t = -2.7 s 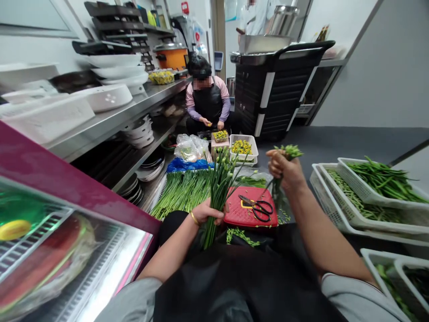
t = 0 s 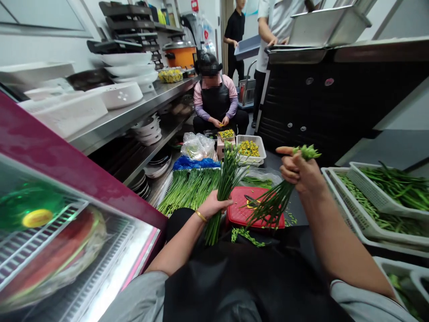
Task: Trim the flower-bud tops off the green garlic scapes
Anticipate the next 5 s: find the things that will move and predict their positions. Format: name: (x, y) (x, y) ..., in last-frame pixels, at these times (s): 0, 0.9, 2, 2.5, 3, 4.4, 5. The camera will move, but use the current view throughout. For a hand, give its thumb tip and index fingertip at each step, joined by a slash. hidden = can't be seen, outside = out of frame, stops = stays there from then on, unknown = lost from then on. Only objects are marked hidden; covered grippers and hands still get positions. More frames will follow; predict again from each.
bunch of green garlic scapes: (223, 190) (227, 193) (225, 193) (227, 196) (224, 192) (225, 186) (233, 182)
bunch of green garlic scapes: (282, 190) (280, 190) (295, 180) (264, 180) (364, 162) (352, 166) (260, 186)
left hand: (236, 202)/(229, 200) (238, 207)/(234, 205) (235, 207)/(230, 204) (236, 214)/(233, 213) (236, 201)/(231, 201) (233, 193)/(228, 193) (234, 193)/(232, 189)
right hand: (288, 155)/(279, 155) (265, 162)/(265, 164) (283, 153)/(280, 153) (253, 154)/(254, 157) (386, 128)/(368, 145) (389, 134)/(366, 144) (264, 147)/(269, 154)

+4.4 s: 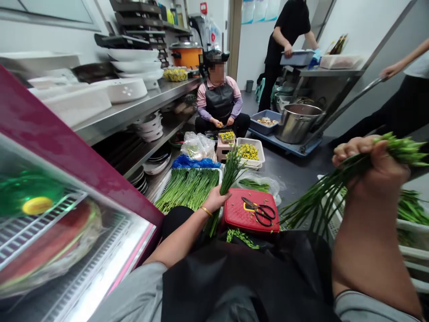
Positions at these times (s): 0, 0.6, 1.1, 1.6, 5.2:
bunch of green garlic scapes: (349, 172) (260, 187) (335, 156) (279, 170) hidden
left hand: (232, 194)/(227, 194) (232, 193)/(231, 190) (226, 190)/(223, 186) (227, 193)/(226, 189) (236, 201)/(229, 202)
right hand: (384, 143)/(363, 152) (265, 149)/(270, 156) (269, 147)/(267, 151) (301, 138)/(302, 151) unknown

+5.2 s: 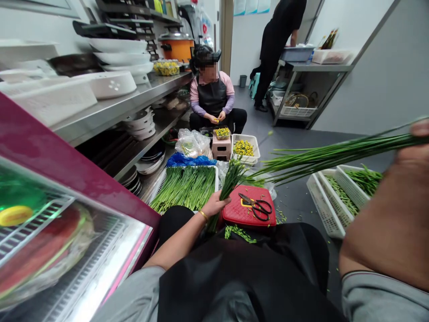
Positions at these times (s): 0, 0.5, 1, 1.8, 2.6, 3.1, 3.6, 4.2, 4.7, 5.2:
bunch of green garlic scapes: (227, 188) (233, 190) (222, 190) (232, 200) (211, 188) (231, 183) (223, 184) (218, 186) (224, 190) (223, 192)
bunch of green garlic scapes: hidden (275, 179) (346, 154) (254, 184) (256, 185) (257, 186) (257, 178) (325, 177) (250, 189) (261, 185)
left hand: (234, 199)/(227, 200) (239, 202)/(234, 200) (230, 197)/(225, 199) (240, 211)/(232, 214) (220, 185)/(215, 189) (239, 183)/(239, 187) (232, 186)/(234, 185) (229, 182)/(228, 182) (234, 189)/(234, 191) (232, 193)/(233, 196)

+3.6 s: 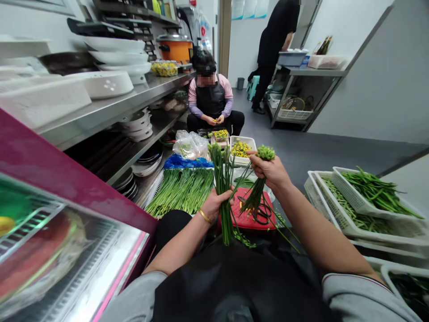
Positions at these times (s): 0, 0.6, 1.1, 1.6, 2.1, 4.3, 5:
bunch of green garlic scapes: (223, 190) (218, 191) (224, 195) (223, 197) (223, 196) (227, 201) (229, 206)
bunch of green garlic scapes: (259, 183) (331, 184) (252, 195) (263, 191) (262, 189) (302, 173) (281, 180)
left hand: (234, 191)/(235, 190) (230, 187)/(229, 187) (235, 194)/(234, 196) (233, 199)/(234, 202) (233, 199)/(233, 202) (236, 212)/(235, 213) (234, 225)/(234, 225)
right hand: (249, 156)/(250, 154) (352, 149)/(336, 148) (253, 164)/(252, 169) (249, 166)/(250, 165) (261, 158)/(264, 166) (293, 148)/(289, 149) (268, 145)/(271, 151)

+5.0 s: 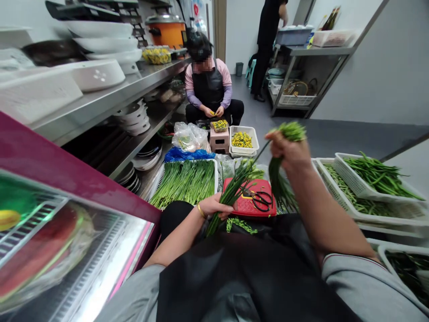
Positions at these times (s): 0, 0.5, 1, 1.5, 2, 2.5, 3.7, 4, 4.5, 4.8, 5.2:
bunch of green garlic scapes: (229, 194) (210, 175) (220, 172) (222, 179) (222, 182) (225, 183) (248, 181) (257, 176) (273, 181) (266, 173) (249, 178)
bunch of green garlic scapes: (280, 165) (327, 135) (232, 186) (246, 172) (239, 184) (238, 188) hidden hidden hidden hidden hidden
left hand: (234, 212)/(234, 212) (221, 174)/(221, 176) (232, 176)/(234, 173) (233, 185)/(238, 173) (231, 189)/(238, 179) (238, 195)/(239, 190) (259, 194)/(250, 191) (270, 187)/(260, 187) (274, 195)/(268, 198) (272, 183)/(269, 179) (266, 181)/(259, 180)
right hand: (267, 129)/(270, 136) (347, 102)/(333, 114) (229, 147)/(237, 149) (231, 152)/(243, 157) (232, 153)/(243, 161) (235, 153)/(242, 160) (264, 166)/(260, 156) (282, 179)/(259, 169) (281, 153)/(275, 158) (270, 155)/(259, 149) (259, 127)/(255, 123)

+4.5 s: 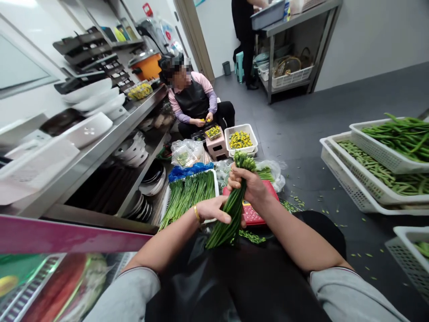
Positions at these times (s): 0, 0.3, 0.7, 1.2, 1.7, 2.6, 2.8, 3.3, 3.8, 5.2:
bunch of green garlic scapes: (233, 201) (220, 195) (214, 199) (208, 196) (191, 198) (212, 225) (209, 225) (210, 229) (212, 228) (202, 229)
black scissors: (260, 204) (260, 204) (260, 204) (260, 204) (256, 201) (276, 215) (277, 232) (259, 227) (266, 229) (263, 211)
left hand: (233, 218)/(241, 216) (230, 205)/(239, 194) (227, 202)/(228, 198) (221, 190)/(220, 194) (206, 194)/(209, 193) (219, 219)/(233, 225) (217, 215)/(231, 223) (225, 226)/(231, 229) (227, 227)/(231, 232) (219, 221)/(223, 222)
right hand: (229, 172)/(233, 173) (203, 184)/(205, 172) (197, 150)/(197, 144) (237, 157)/(235, 157) (258, 207)/(259, 201) (269, 227)/(278, 227) (269, 243)/(287, 244) (248, 226)/(255, 226) (259, 233)/(267, 237) (257, 213)/(269, 219)

